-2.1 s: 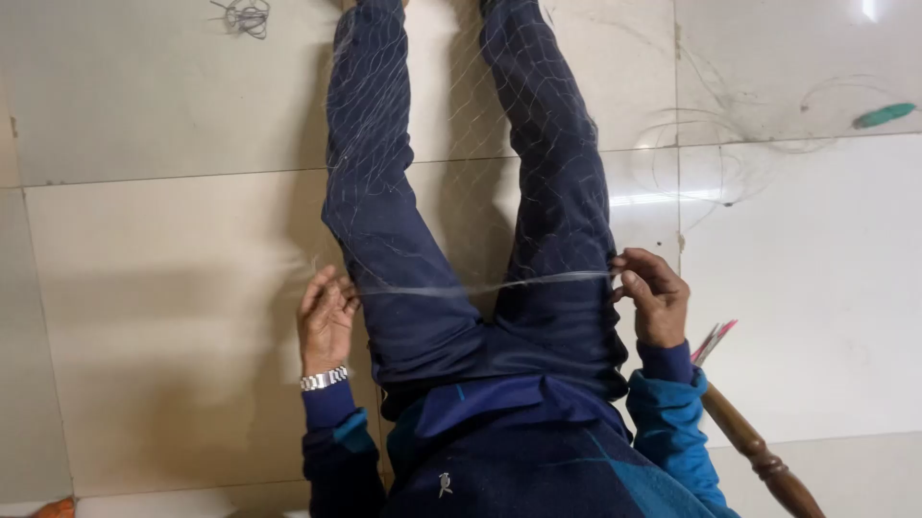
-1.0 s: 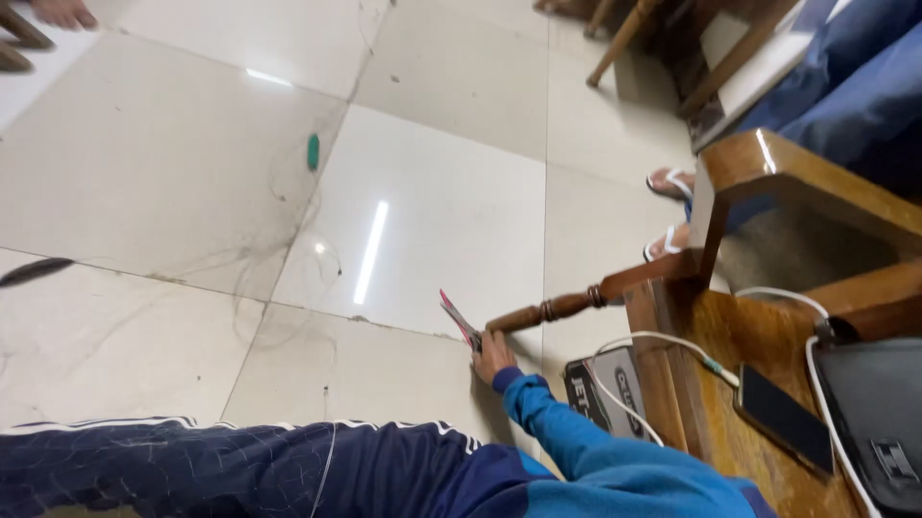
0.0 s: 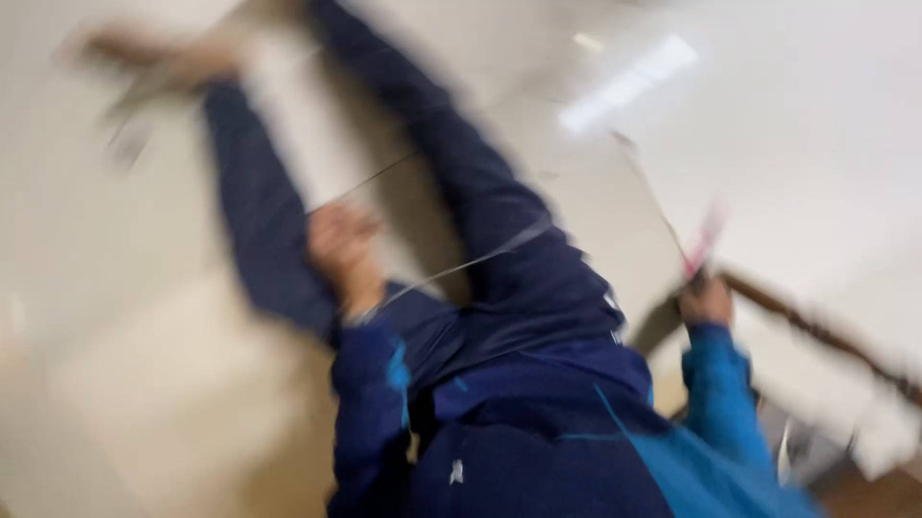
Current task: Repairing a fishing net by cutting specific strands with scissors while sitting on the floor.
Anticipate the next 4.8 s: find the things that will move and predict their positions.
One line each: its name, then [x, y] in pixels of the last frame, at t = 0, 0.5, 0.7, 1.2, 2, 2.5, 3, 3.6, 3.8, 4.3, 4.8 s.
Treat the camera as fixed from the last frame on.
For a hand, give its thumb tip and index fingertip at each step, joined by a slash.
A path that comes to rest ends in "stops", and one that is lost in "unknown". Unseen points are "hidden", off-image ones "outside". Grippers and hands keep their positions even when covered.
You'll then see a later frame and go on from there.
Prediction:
black-handled scissors: [700, 268] [767, 236] [637, 220] [455, 171] [443, 218] [474, 218] [496, 252] [510, 218] [512, 216] [523, 222] [433, 276]
white fishing net: [389, 194] [364, 218] [366, 224] [365, 195] [360, 206] [351, 233] [363, 216] [366, 196] [370, 194] [365, 200] [355, 210]
left hand: [327, 211]/[347, 208] [346, 238]/[328, 225] [334, 226]/[315, 185] [305, 240]/[303, 245] [301, 258]/[303, 250] [275, 255]/[266, 215] [261, 254]/[280, 215] [282, 254]/[292, 246] [275, 254]/[288, 248] [270, 257]/[285, 251] [269, 257]/[275, 257]
right hand: [683, 296]/[692, 278] [743, 262]/[754, 218] [663, 284]/[598, 231] [473, 217]/[444, 196] [471, 262]/[435, 243] [502, 263]/[456, 235] [529, 294]/[481, 272] [536, 270]/[487, 240] [538, 273]/[492, 239] [549, 291]/[498, 244] [463, 314]/[432, 293]

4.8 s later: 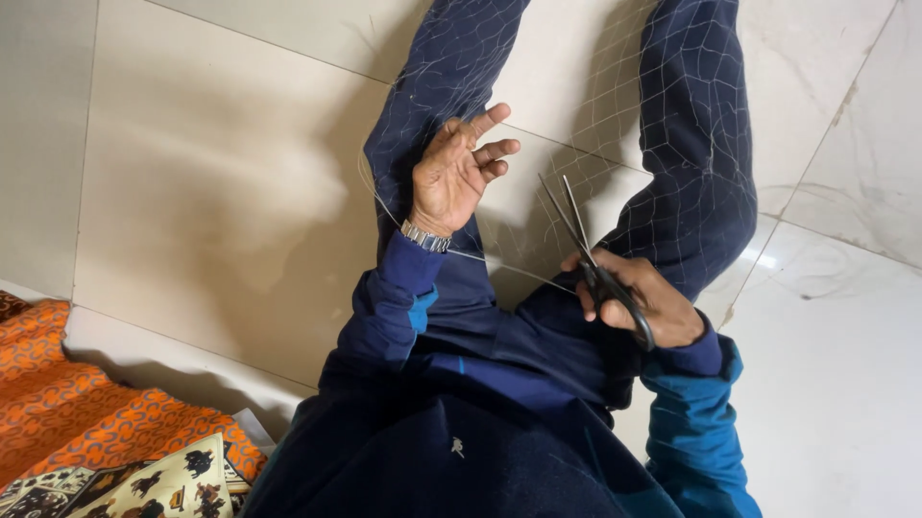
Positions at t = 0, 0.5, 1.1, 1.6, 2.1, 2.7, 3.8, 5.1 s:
black-handled scissors: [589, 262] [635, 238] [588, 283] [548, 242] [535, 240] [518, 270] [567, 259] [520, 232]
white fishing net: [565, 158] [551, 157] [546, 159] [552, 161] [545, 166] [547, 173] [550, 187] [562, 179]
left hand: [460, 141]/[464, 145] [480, 167]/[485, 130] [509, 158]/[485, 96] [505, 159]/[481, 107] [496, 162]/[485, 127] [483, 170]/[472, 133] [449, 163]/[456, 162] [450, 174]/[461, 179]
right hand: [608, 312]/[563, 274] [632, 303]/[591, 240] [599, 318]/[563, 280] [553, 268]/[530, 266] [542, 264]/[520, 262] [524, 309]/[508, 296] [565, 301]/[574, 290] [533, 277]/[511, 253]

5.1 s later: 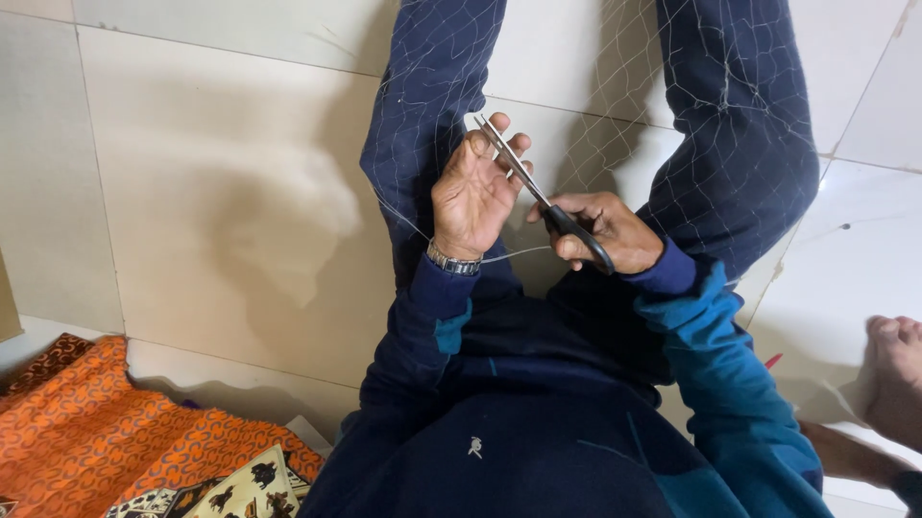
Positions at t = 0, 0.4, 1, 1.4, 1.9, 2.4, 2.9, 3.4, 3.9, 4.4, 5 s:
black-handled scissors: [543, 201] [548, 261] [556, 287] [572, 297] [806, 212] [569, 243] [537, 215] [558, 232] [526, 279] [510, 261] [581, 306]
white fishing net: [588, 137] [584, 143] [586, 156] [577, 163] [569, 164] [569, 167] [571, 164] [559, 166] [576, 173] [578, 177] [567, 178]
left hand: [464, 146]/[476, 150] [467, 145]/[479, 141] [487, 150]/[485, 114] [486, 163]/[488, 136] [485, 161]/[491, 157] [480, 176]/[483, 183] [487, 183]/[489, 193] [474, 180]/[482, 184] [459, 165]/[467, 171] [451, 172]/[462, 171] [442, 170]/[459, 156]
right hand: [559, 249]/[536, 225] [535, 305]/[523, 262] [554, 343]/[560, 268] [561, 356]/[578, 267] [691, 265]/[733, 192] [570, 288]/[585, 272] [538, 256]/[556, 245] [562, 287]/[586, 262] [532, 308]/[519, 317] [507, 294]/[500, 286] [558, 360]/[540, 309]

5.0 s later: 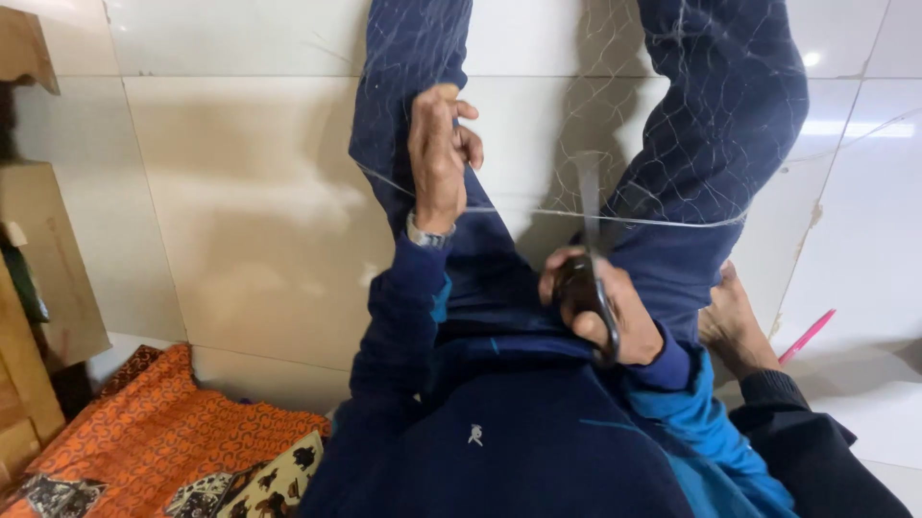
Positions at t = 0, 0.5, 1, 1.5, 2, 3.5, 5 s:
black-handled scissors: [591, 256] [518, 261] [537, 260] [675, 180] [584, 204] [591, 246] [507, 248]
white fishing net: [579, 112] [575, 106] [585, 93] [607, 82] [605, 89] [603, 93] [590, 93]
left hand: [438, 107]/[458, 93] [251, 195]/[279, 194] [391, 157]/[400, 152] [407, 154]/[419, 155] [441, 155]/[409, 179] [441, 155]/[455, 163] [446, 159]/[454, 161]
right hand: [563, 314]/[547, 260] [491, 304]/[509, 226] [496, 293]/[514, 214] [617, 239]/[621, 163] [511, 269]/[524, 189] [531, 303]/[541, 242] [524, 284]/[489, 288]

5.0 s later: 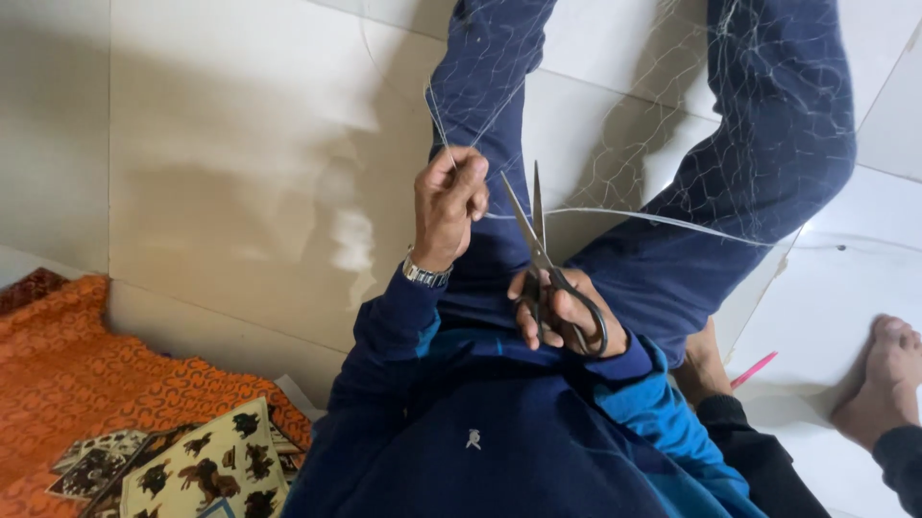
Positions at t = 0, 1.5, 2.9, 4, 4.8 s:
black-handled scissors: [542, 259] [605, 262] [543, 214] [544, 254] [529, 239]
left hand: [481, 165]/[484, 169] [476, 164]/[480, 170] [522, 180]/[527, 173] [478, 148]/[489, 159] [489, 157]/[497, 167]
right hand: [564, 295]/[514, 298] [601, 308]/[555, 271] [518, 248]/[551, 223] [549, 292]/[529, 279] [511, 270]/[515, 247]

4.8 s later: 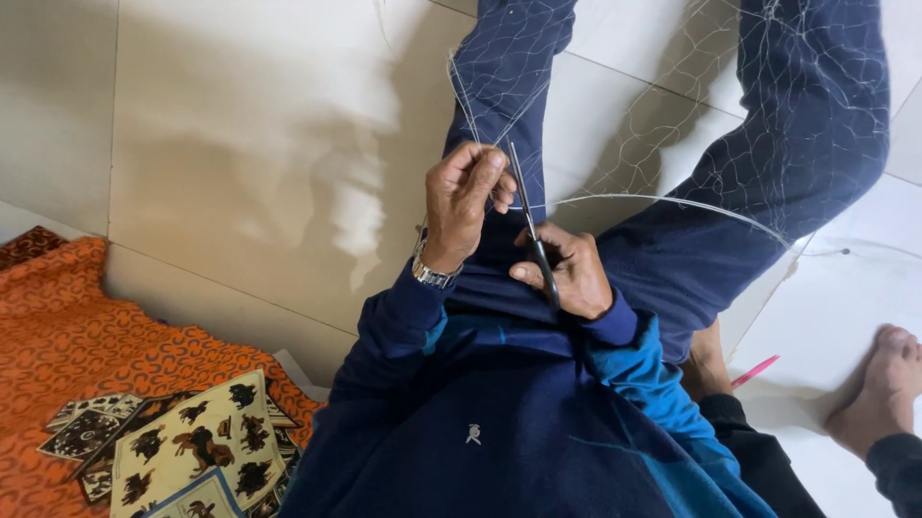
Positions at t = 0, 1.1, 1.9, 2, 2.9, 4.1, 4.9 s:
black-handled scissors: [534, 239] [557, 275] [660, 297] [693, 281] [622, 83] [644, 110] [633, 100]
white fishing net: [655, 115] [649, 114] [649, 161] [658, 165] [633, 124] [662, 116] [670, 121]
left hand: [497, 153]/[505, 164] [482, 153]/[495, 155] [453, 160]/[464, 151] [447, 159]/[455, 153] [422, 196]/[411, 188] [529, 119]/[531, 115] [536, 68]/[547, 73]
right hand: [514, 269]/[520, 246] [527, 296]/[537, 254] [619, 311]/[645, 263] [645, 305]/[664, 261] [547, 87]/[588, 83] [559, 101]/[599, 96] [555, 105]/[591, 91]

